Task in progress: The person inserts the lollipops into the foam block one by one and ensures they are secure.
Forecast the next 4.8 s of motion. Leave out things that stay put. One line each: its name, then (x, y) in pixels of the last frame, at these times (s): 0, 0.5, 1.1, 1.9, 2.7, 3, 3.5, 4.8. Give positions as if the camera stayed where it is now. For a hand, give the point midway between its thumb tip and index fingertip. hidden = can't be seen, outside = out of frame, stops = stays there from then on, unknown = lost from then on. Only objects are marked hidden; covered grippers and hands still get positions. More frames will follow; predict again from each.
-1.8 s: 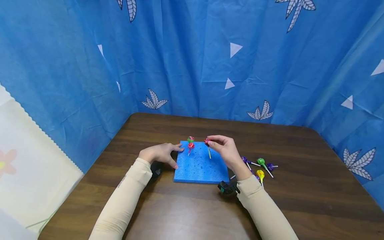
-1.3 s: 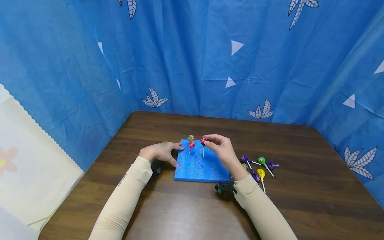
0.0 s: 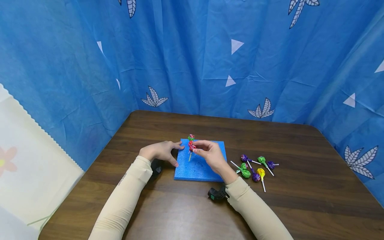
right hand: (192, 147) (190, 149) (188, 153) (189, 152) (191, 150) (197, 148) (218, 145) (241, 157)

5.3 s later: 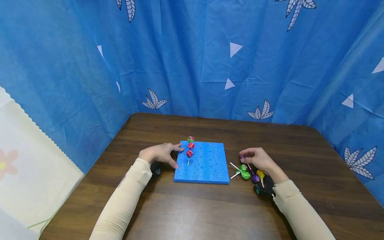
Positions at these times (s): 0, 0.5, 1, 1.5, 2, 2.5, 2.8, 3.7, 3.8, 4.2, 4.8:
purple lollipop: (243, 159) (240, 152) (238, 144) (229, 139) (222, 137) (215, 135) (211, 135) (204, 137) (204, 137) (203, 138) (202, 140)
right hand: (241, 158) (239, 151) (238, 141) (230, 136) (221, 133) (215, 132) (211, 132) (203, 135) (203, 135) (203, 136) (202, 139)

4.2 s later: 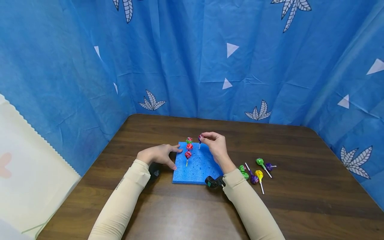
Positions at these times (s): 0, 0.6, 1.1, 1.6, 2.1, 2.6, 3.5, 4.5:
right hand: (201, 137) (200, 140) (200, 141) (202, 138) (210, 130) (237, 131) (259, 154) (259, 161)

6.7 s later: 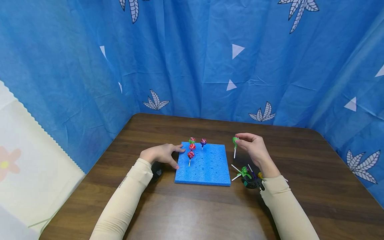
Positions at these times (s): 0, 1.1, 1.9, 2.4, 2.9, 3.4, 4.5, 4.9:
green lollipop: (235, 141) (215, 140) (207, 144) (206, 146) (205, 148) (203, 150) stops
right hand: (237, 138) (215, 139) (206, 144) (205, 146) (203, 148) (202, 149) (215, 141) (233, 145)

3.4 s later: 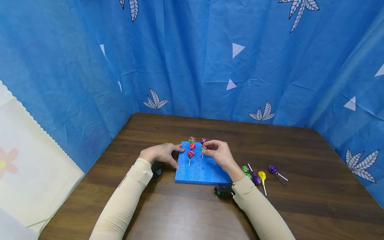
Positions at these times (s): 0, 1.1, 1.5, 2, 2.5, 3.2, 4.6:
green lollipop: (245, 169) (245, 169) (245, 169) (245, 169) (245, 169) (245, 170) (243, 155)
right hand: (202, 149) (215, 141) (234, 144) (242, 159) (244, 168) (245, 170) (244, 154)

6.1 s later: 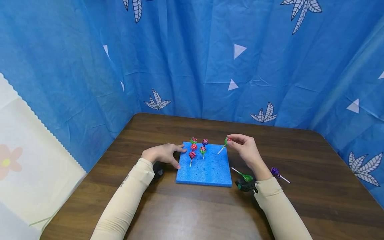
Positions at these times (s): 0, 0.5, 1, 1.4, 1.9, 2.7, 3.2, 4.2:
green lollipop: (227, 141) (221, 139) (216, 139) (215, 141) (215, 143) (215, 145) stops
right hand: (228, 140) (221, 138) (216, 138) (215, 140) (215, 141) (214, 144) (214, 144) (221, 139)

